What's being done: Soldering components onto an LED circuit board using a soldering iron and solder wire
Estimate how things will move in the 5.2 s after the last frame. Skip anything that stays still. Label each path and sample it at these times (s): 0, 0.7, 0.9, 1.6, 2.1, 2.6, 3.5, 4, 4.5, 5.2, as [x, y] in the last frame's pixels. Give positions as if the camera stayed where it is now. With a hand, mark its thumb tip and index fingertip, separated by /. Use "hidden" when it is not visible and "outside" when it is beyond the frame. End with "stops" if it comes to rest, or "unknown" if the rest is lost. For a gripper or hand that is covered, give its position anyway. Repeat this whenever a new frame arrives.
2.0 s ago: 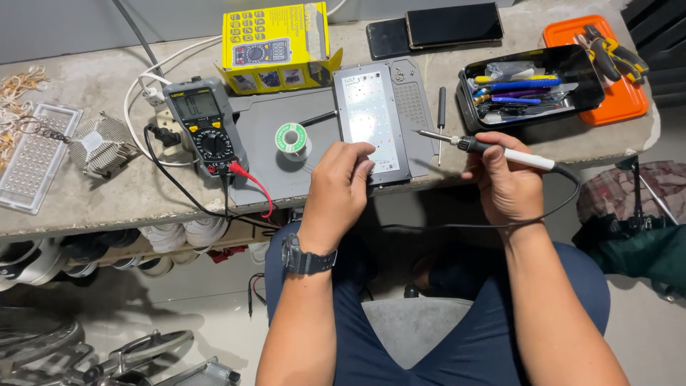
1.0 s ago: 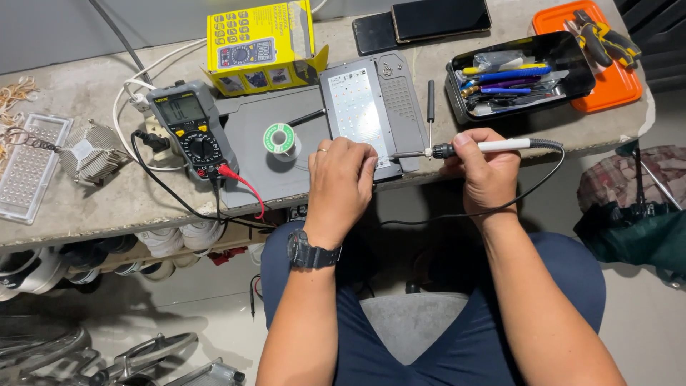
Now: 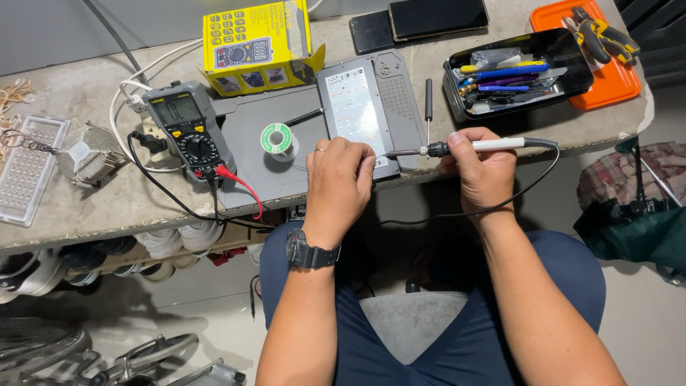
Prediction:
left hand: [372, 159]/[369, 161] [373, 160]/[369, 163] [373, 160]/[370, 163] [373, 160]/[371, 162] [372, 160]/[370, 162] [374, 159]/[371, 161] [373, 160]/[371, 162] [370, 156]/[369, 158] [367, 155]/[368, 154] [372, 159]/[370, 146]
right hand: [451, 132]/[452, 140] [453, 134]/[457, 150] [450, 136]/[456, 154] [445, 136]/[451, 149] [447, 135]/[452, 148] [448, 135]/[452, 149] [447, 135]/[451, 149] [451, 136]/[454, 150] [454, 137]/[458, 149] [461, 134]/[466, 149]

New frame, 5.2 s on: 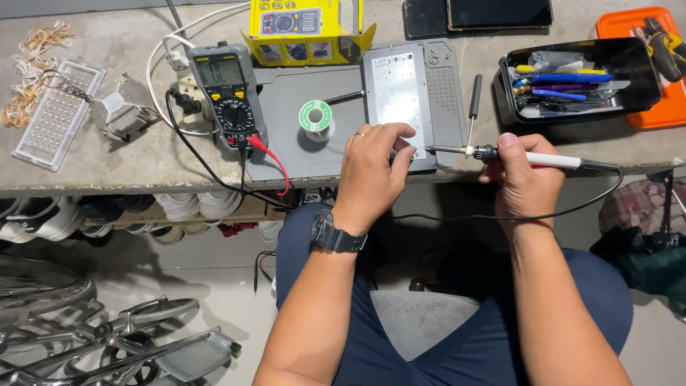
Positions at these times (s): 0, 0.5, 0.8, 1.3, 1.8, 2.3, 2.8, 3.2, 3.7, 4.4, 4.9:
left hand: [412, 147]/[412, 133] [409, 148]/[412, 138] [409, 148]/[413, 137] [410, 147]/[413, 138] [412, 149]/[414, 139] [393, 133]/[391, 125] [382, 128]/[377, 121] [386, 129]/[381, 123] [387, 129]/[382, 123] [383, 129]/[378, 122] [368, 132]/[370, 123]

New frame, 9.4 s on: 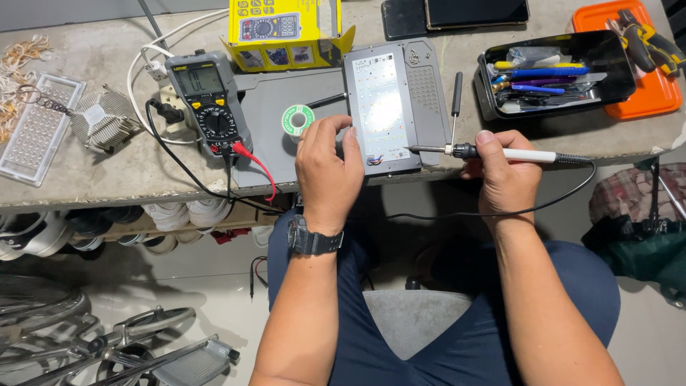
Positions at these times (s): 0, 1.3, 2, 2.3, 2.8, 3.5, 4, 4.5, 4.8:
left hand: [348, 130]/[350, 122] [347, 131]/[352, 123] [348, 131]/[355, 122] [348, 132]/[355, 122] [348, 132]/[354, 123] [348, 131]/[354, 123] [348, 131]/[355, 123] [357, 124]/[362, 116] [342, 117]/[347, 107]

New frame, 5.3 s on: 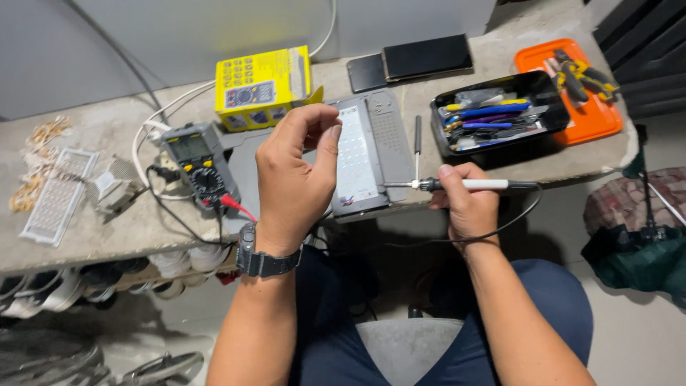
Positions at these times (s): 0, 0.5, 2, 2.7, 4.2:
white-handled soldering iron: [461, 184] [451, 188] [449, 188] [447, 186] [460, 178]
left hand: [335, 125]/[335, 115] [464, 114]/[469, 111] [515, 120]/[510, 116] [547, 75]/[546, 77] [335, 188]/[337, 180]
right hand: [443, 167]/[443, 179] [432, 173]/[431, 181] [430, 181]/[432, 187] [430, 170]/[431, 185] [438, 163]/[441, 174]

